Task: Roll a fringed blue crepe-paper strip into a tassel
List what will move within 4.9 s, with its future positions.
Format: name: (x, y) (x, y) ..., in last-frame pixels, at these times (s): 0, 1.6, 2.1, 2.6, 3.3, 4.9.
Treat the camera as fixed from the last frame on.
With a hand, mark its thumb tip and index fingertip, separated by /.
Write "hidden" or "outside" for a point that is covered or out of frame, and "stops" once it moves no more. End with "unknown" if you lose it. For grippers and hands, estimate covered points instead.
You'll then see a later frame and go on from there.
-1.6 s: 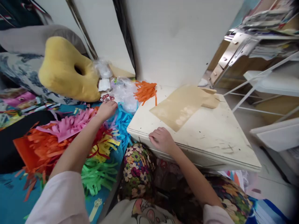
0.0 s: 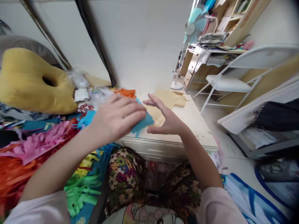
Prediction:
fringed blue crepe-paper strip: (141, 121) (165, 167) (178, 169) (185, 172) (167, 128) (170, 139)
left hand: (141, 118)/(143, 116) (171, 144)/(164, 148) (175, 135)/(170, 140) (162, 170)/(189, 203) (140, 127)/(139, 127) (166, 138)/(164, 139)
right hand: (147, 132)/(147, 97) (194, 168)/(169, 155) unknown

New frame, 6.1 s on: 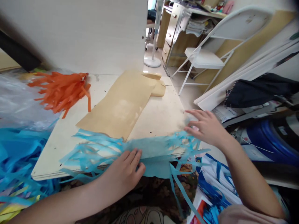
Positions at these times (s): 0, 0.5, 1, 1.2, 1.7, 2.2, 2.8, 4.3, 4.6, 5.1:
fringed blue crepe-paper strip: (149, 152) (147, 151) (144, 149) (144, 149) (145, 148) (147, 147) (148, 147) (144, 147) stops
left hand: (137, 166)/(139, 165) (143, 162)/(139, 163) (141, 158)/(140, 160) (141, 158)/(140, 160) (141, 158)/(138, 163) (142, 158)/(139, 162) (142, 157)/(138, 163) (137, 148)/(135, 153) (136, 149)/(135, 152) (138, 144)/(133, 151)
right hand: (186, 129)/(190, 128) (178, 161)/(176, 142) (199, 177)/(181, 161) (155, 150)/(151, 143) (196, 130)/(195, 120) (167, 128)/(163, 130) (199, 116)/(195, 117) (162, 146)/(172, 136) (169, 141)/(180, 138) (188, 135)/(187, 134)

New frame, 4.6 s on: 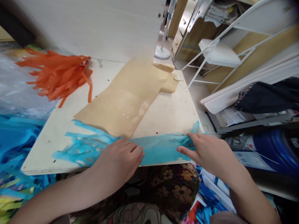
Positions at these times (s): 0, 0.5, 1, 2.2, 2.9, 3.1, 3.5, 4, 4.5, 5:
fringed blue crepe-paper strip: (149, 150) (150, 150) (149, 150) (144, 144) (146, 147) (146, 147) (148, 145) (148, 145) (148, 145) (152, 143)
left hand: (141, 153)/(139, 155) (143, 146)/(137, 154) (140, 143)/(138, 150) (146, 158)/(144, 156) (139, 145)/(134, 153) (138, 141)/(133, 151) (138, 138)/(131, 144) (135, 136)/(129, 142) (135, 136)/(130, 142) (142, 139)/(139, 143)
right hand: (178, 145)/(189, 142) (199, 140)/(197, 139) (154, 152)/(151, 143) (162, 159)/(158, 151) (161, 147)/(158, 147) (163, 143)/(165, 147) (167, 136)/(176, 142) (167, 134)/(177, 142) (167, 134)/(176, 142) (166, 127)/(163, 126)

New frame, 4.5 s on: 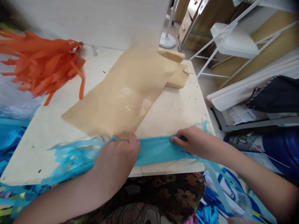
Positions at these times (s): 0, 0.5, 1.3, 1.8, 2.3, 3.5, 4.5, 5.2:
fringed blue crepe-paper strip: (150, 151) (155, 152) (152, 150) (153, 150) (149, 149) (153, 153) (154, 161) (151, 162)
left hand: (134, 141)/(129, 147) (143, 147)/(140, 150) (138, 158)/(140, 147) (152, 176)/(148, 150) (145, 175)/(146, 150) outside/(170, 162) (143, 172)/(151, 159) (146, 175)/(144, 172)
right hand: (172, 138)/(183, 147) (172, 132)/(169, 130) (172, 150)/(165, 142) (163, 163)/(164, 144) (139, 186)/(143, 156) (155, 170)/(167, 140) (155, 182)/(171, 151) (161, 176)/(157, 174)

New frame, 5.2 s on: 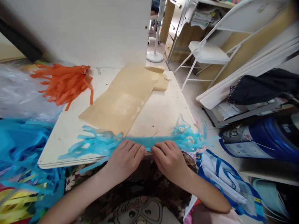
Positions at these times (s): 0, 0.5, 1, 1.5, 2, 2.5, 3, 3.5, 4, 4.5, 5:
left hand: (143, 150)/(142, 150) (136, 139)/(131, 146) (136, 138)/(131, 145) (136, 137)/(131, 145) (143, 143)/(144, 142) (145, 157)/(145, 143) (144, 156)/(145, 145) (160, 160)/(152, 140) (153, 157)/(144, 136) (145, 151)/(140, 135) (145, 155)/(151, 148)
right hand: (155, 151)/(152, 152) (163, 139)/(169, 143) (168, 138)/(175, 141) (168, 136)/(175, 141) (162, 138)/(160, 142) (152, 152)/(146, 136) (161, 149)/(153, 136) (172, 149)/(165, 136) (171, 148)/(166, 136) (168, 150)/(163, 135) (158, 154)/(155, 145)

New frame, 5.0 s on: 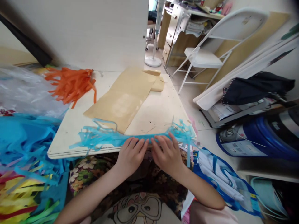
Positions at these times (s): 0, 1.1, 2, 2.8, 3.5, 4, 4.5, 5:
fringed blue crepe-paper strip: (146, 138) (146, 137) (146, 136) (139, 137) (139, 138) (143, 137) (144, 141) (141, 141)
left hand: (143, 146)/(149, 141) (134, 136)/(127, 141) (135, 133)/(136, 135) (130, 151)/(133, 147) (130, 152)/(131, 152) (132, 149)/(137, 144) (139, 146)/(143, 142) (136, 143)/(137, 143)
right hand: (155, 145)/(152, 138) (158, 134)/(164, 139) (156, 132)/(155, 134) (145, 147)/(133, 133) (154, 144)/(147, 133) (165, 143)/(159, 132) (149, 145)/(146, 137) (144, 143)/(146, 145)

